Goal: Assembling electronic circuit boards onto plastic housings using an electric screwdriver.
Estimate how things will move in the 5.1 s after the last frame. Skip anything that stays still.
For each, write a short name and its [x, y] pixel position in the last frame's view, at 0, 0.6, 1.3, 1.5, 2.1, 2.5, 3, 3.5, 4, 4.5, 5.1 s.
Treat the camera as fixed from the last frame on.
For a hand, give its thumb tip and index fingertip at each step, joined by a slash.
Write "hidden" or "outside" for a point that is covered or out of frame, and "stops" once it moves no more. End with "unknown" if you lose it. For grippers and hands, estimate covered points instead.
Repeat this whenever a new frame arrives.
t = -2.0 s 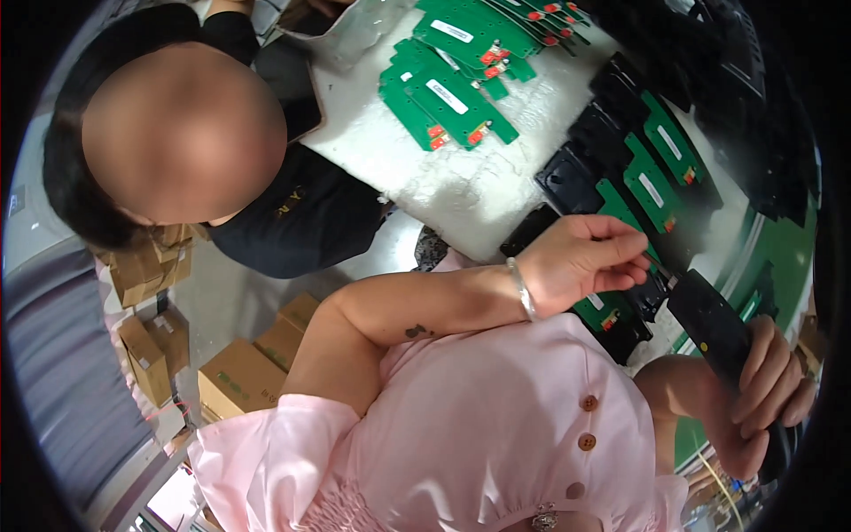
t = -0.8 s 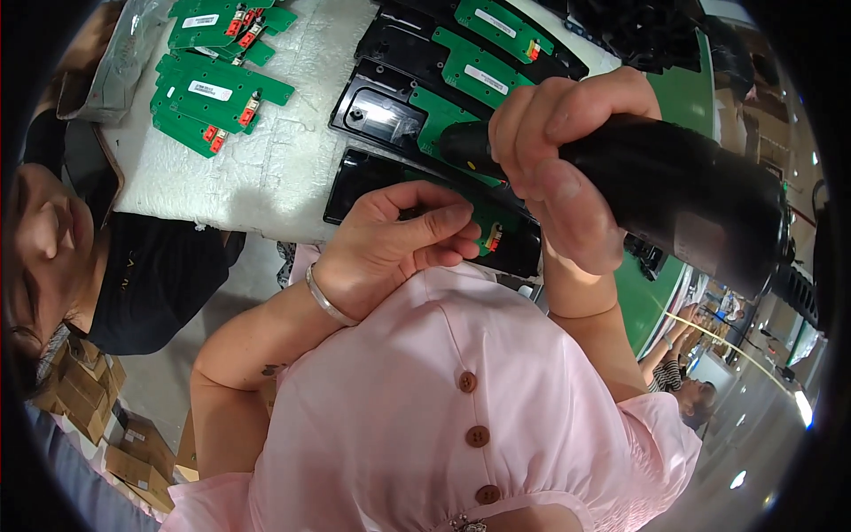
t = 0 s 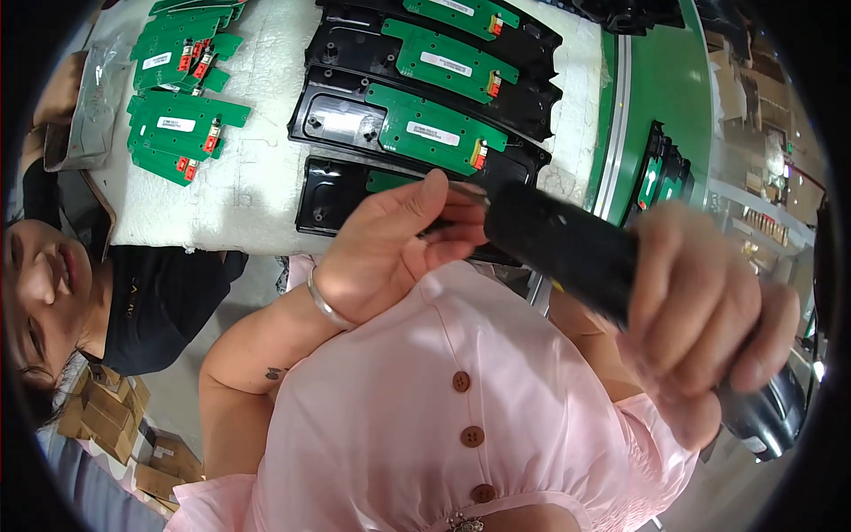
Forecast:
black electric screwdriver: [645, 293] [625, 191] [670, 294] [661, 292] [658, 131] [657, 109] [674, 287] [651, 295] [650, 208] [637, 199] [650, 285]
handful of small black screws: [428, 231] [417, 220] [434, 225] [438, 227] [452, 231] [427, 199] [438, 219] [449, 238] [459, 257] [424, 215] [443, 246]
left hand: [432, 180]/[471, 187] [452, 216]/[467, 220] [449, 185]/[470, 180] [455, 179]/[479, 184] [458, 192]/[487, 202] [462, 190]/[477, 187] [461, 170]/[482, 176] [457, 185]/[479, 199] [477, 223]/[495, 234] [460, 210]/[479, 200] [476, 194]/[509, 215]
right hand: [670, 422]/[742, 372] [576, 197]/[597, 129] [701, 422]/[752, 374] [690, 419]/[735, 380] [639, 123]/[638, 65] [600, 103]/[605, 51] [708, 408]/[744, 366] [688, 402]/[733, 365] [621, 208]/[651, 159] [603, 207]/[640, 155] [673, 391]/[725, 357]

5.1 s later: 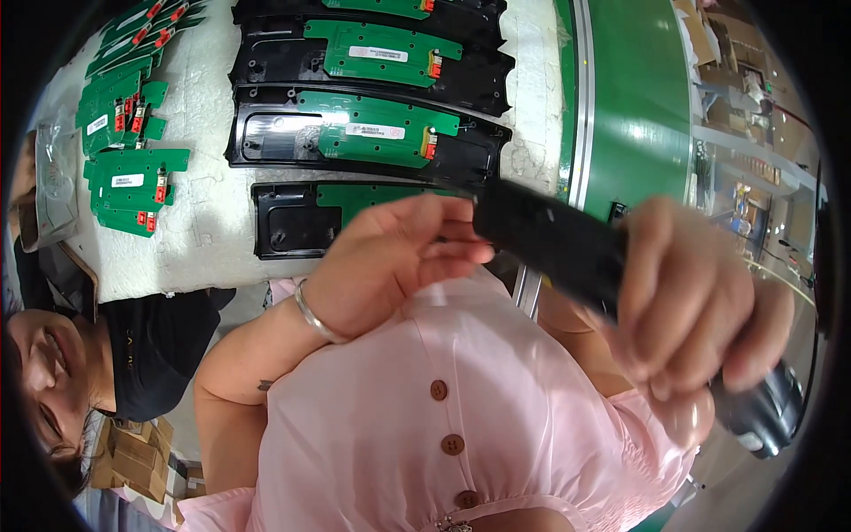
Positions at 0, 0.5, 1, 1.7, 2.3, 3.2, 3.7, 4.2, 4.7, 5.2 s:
black electric screwdriver: [632, 282] [637, 142] [628, 125] [639, 336] [587, 295] [539, 274] [558, 444] [596, 391] [583, 337] [619, 245]
handful of small black screws: [404, 252] [425, 273] [404, 232] [419, 271] [429, 298] hidden hidden hidden hidden hidden
left hand: [425, 193]/[469, 208] [436, 232]/[458, 251] [439, 228]/[454, 228] [430, 221]/[448, 219] [439, 273]/[465, 272] [438, 244]/[460, 243] [444, 266]/[464, 259] [402, 234]/[416, 223] [406, 216]/[429, 214] [429, 237]/[461, 230]
right hand: [663, 407]/[726, 368] [640, 138]/[641, 79] [620, 122]/[622, 68] [673, 464]/[720, 425] [597, 322]/[629, 258] [516, 285]/[525, 219] unknown

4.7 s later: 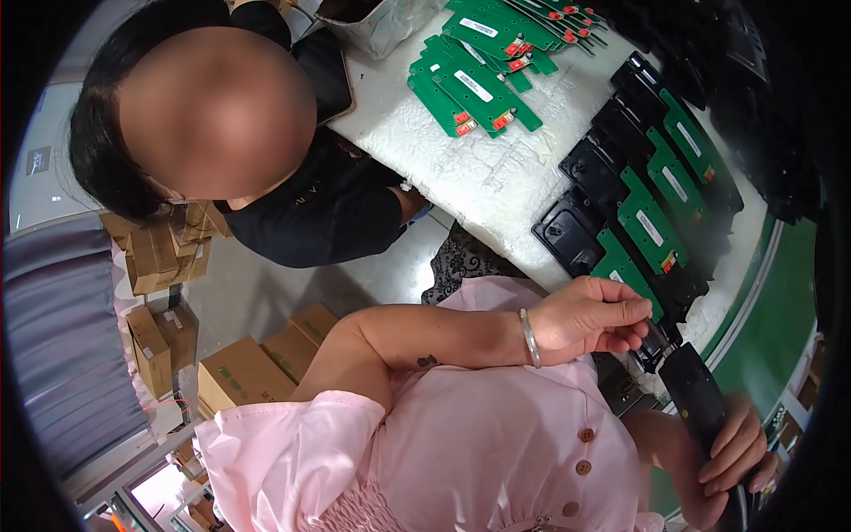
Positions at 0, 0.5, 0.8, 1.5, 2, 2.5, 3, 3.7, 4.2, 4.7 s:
black electric screwdriver: [714, 426] [742, 393] [742, 380] [744, 348] [741, 357] [703, 448] [743, 399] [746, 379] [700, 452] [718, 403]
handful of small black screws: hidden hidden [596, 326] [601, 310] [603, 314] [605, 344] [606, 374] [606, 335] [597, 349] [588, 361]
left hand: [640, 302]/[646, 313] [630, 329]/[640, 343] [625, 339]/[618, 354] [622, 318]/[631, 316] [623, 320]/[630, 320] [635, 331]/[640, 340] [634, 356]/[635, 376] [628, 346]/[631, 351] [627, 337]/[631, 348] [613, 338]/[619, 356]

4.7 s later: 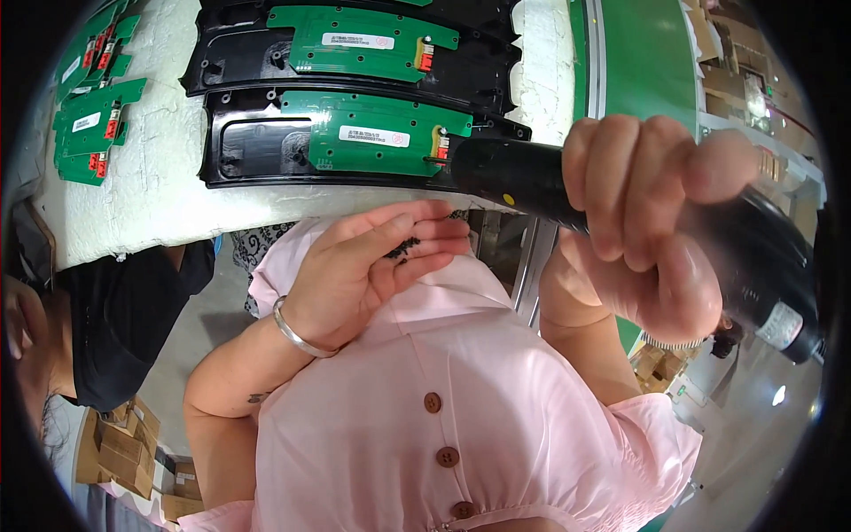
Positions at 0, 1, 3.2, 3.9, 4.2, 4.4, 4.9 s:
black electric screwdriver: [645, 206] [628, 310] [564, 266] [350, 137] [230, 163] [408, 128] [547, 189]
handful of small black screws: [403, 247] hidden hidden [350, 248] [304, 236] [291, 232] [287, 233]
left hand: [405, 200]/[444, 205] [376, 193]/[407, 200] [348, 169]/[373, 169] [343, 208]/[379, 207] [339, 213]/[360, 201] [327, 208]/[352, 190] [328, 160]/[361, 156]
right hand: [673, 276]/[728, 190] [662, 496]/[744, 435] [732, 478]/[780, 392] [452, 263]/outside [274, 408]/[220, 189] [570, 463]/[745, 126] unknown

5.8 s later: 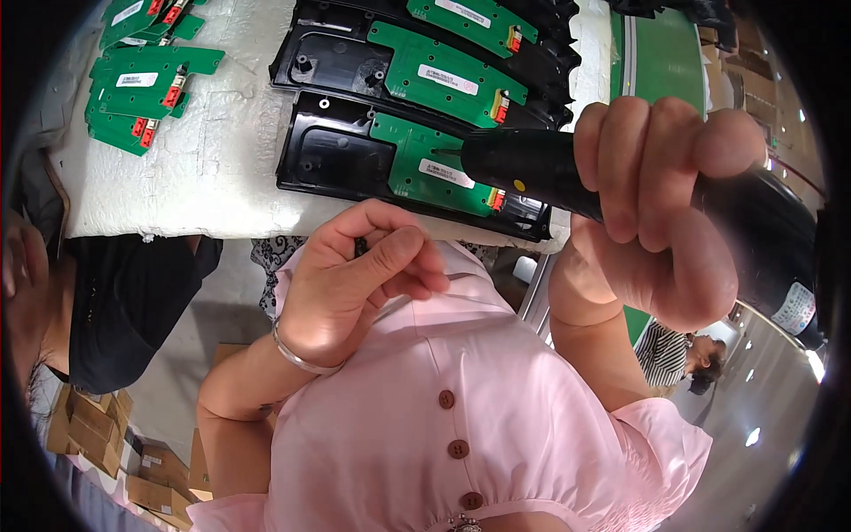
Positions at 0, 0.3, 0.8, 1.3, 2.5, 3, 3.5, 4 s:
black electric screwdriver: [652, 193] [648, 182] [677, 301] [668, 302] [647, 138] [677, 294] [625, 151] [590, 102]
handful of small black screws: [362, 246] [368, 234] hidden hidden [405, 219] [396, 208] [440, 223] hidden
left hand: [401, 232]/[417, 232] [405, 227]/[425, 211] [418, 195]/[445, 190] [425, 186]/[449, 186] [444, 201]/[463, 214] [423, 189]/[446, 186] [478, 217]/[494, 186] [467, 191]/[499, 180]
right hand: [673, 236]/[726, 155] [661, 229]/[699, 130] [736, 408]/[794, 345] [720, 437]/[772, 390] [662, 161]/[684, 92] [748, 429]/[791, 383] [656, 215]/[781, 104] [589, 136]/outside

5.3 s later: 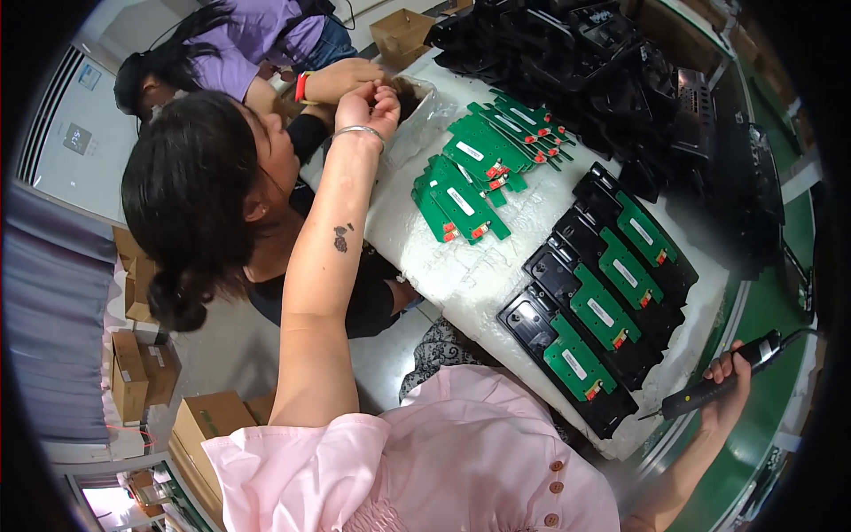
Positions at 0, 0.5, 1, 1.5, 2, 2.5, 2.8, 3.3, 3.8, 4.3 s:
black electric screwdriver: [718, 380] [702, 370] [697, 379] [695, 368] stops
black housing with green circuit board: [568, 362] [568, 362] [568, 362] [556, 350] [607, 315] [589, 342] [596, 336] [601, 310] [585, 368] [706, 450]
black housing with green circuit board: [593, 314] [593, 314] [593, 314] [593, 314] [591, 335] [579, 352] [587, 347] [595, 318] hidden hidden
black housing with green circuit board: [618, 273] [618, 273] [618, 273] [618, 273] [618, 273] [618, 253] [639, 232] [614, 265] [595, 350] [721, 450]
black housing with green circuit board: [637, 233] [637, 233] [637, 233] [637, 233] [637, 233] [637, 233] [629, 245] [602, 286] hidden hidden
left hand: [373, 80]/[378, 79] [376, 56]/[410, 71] [399, 84]/[393, 68] [517, 352]/[560, 315] [589, 281]/[617, 252] [560, 356]/[611, 317] [563, 348]/[617, 313] [591, 211]/[601, 180] [532, 314]/[590, 286] outside
right hand: [740, 353]/[736, 342] [716, 345]/[709, 331] [704, 357]/[703, 353] [602, 408]/[628, 369] [651, 329]/[660, 311] [637, 287]/[643, 260] [642, 253]/[666, 209] [644, 309]/[666, 255] [582, 374]/[600, 316] [708, 464]/[722, 446]

